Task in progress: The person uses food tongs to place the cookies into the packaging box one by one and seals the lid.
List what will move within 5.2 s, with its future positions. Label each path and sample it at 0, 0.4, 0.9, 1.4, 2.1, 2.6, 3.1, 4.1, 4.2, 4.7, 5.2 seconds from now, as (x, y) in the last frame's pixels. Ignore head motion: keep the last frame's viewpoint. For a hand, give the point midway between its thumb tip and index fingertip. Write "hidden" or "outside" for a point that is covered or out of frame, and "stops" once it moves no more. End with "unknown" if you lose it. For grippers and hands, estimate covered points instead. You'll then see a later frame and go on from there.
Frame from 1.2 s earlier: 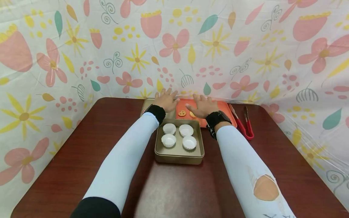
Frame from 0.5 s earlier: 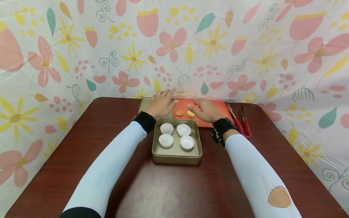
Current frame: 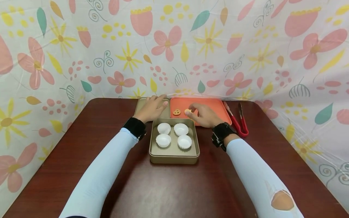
square gold tin box: (174, 141) (174, 141) (174, 141) (174, 141) (175, 141) (176, 144) (178, 148) (179, 153) stops
left hand: (173, 98) (170, 108) (166, 114) (165, 117) (165, 118) (165, 120) (166, 123) (168, 128) (168, 128) (164, 129) (163, 133)
right hand: (192, 112) (192, 116) (191, 119) (192, 119) (193, 119) (194, 121) (195, 124) (197, 129) (197, 129) (197, 129) (210, 113)

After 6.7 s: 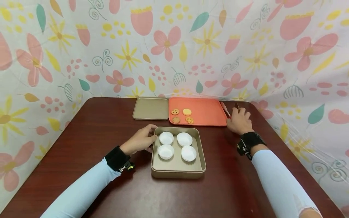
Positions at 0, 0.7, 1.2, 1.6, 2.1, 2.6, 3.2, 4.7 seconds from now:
red-handled metal tongs: (229, 113) (233, 117) (233, 118) (235, 116) (238, 115) (235, 109) (224, 105) (199, 114)
right hand: (237, 113) (240, 125) (240, 130) (242, 126) (246, 121) (241, 116) (232, 114) (210, 121)

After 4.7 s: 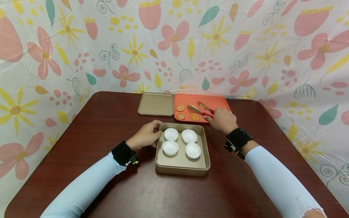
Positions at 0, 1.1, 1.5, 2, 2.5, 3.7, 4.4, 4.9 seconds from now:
red-handled metal tongs: (205, 111) (203, 111) (204, 111) (207, 106) (208, 104) (197, 125) (192, 135) (191, 137)
plain round yellow cookie: (193, 107) (193, 107) (193, 107) (195, 100) (194, 97) (177, 115) (173, 127) (172, 131)
right hand: (216, 119) (215, 119) (215, 119) (219, 115) (222, 114) (211, 134) (205, 140) (203, 142)

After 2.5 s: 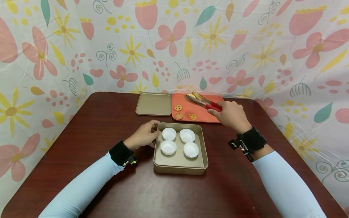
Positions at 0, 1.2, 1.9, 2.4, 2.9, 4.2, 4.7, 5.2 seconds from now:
red-handled metal tongs: (206, 104) (195, 124) (190, 134) (189, 137) (188, 138) (200, 117) (202, 115) (205, 117)
plain round yellow cookie: (191, 96) (174, 115) (170, 126) (170, 130) (169, 134) stops
right hand: (219, 113) (209, 133) (203, 139) (201, 141) (201, 141) (214, 125) (216, 123) (219, 126)

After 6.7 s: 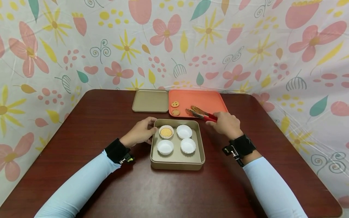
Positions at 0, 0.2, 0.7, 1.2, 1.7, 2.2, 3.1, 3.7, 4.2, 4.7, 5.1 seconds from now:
red-handled metal tongs: (203, 115) (203, 115) (203, 115) (203, 114) (204, 113) (205, 112) (206, 124) (205, 130) (203, 133) (204, 133) (201, 128)
yellow chocolate chip cookie: (193, 111) (193, 111) (192, 111) (192, 110) (191, 108) (189, 105) (186, 115) (185, 124) (184, 129) (185, 133) (185, 133)
right hand: (214, 121) (214, 120) (214, 120) (214, 120) (216, 117) (216, 119) (220, 129) (219, 135) (217, 137) (217, 136) (215, 133)

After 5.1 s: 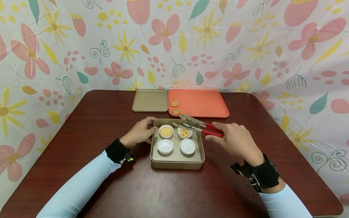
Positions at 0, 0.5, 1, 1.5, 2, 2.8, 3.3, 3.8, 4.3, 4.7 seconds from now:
red-handled metal tongs: (201, 127) (195, 116) (191, 105) (191, 100) (188, 103) (188, 103) (186, 103) (187, 104) (190, 101) (198, 94)
golden chocolate chip cookie: (175, 104) (175, 104) (175, 104) (175, 104) (175, 104) (175, 104) (175, 102) (175, 102) (178, 98) (182, 89)
right hand: (214, 131) (208, 123) (205, 112) (204, 107) (201, 110) (199, 110) (197, 109) (197, 110) (200, 106) (208, 98)

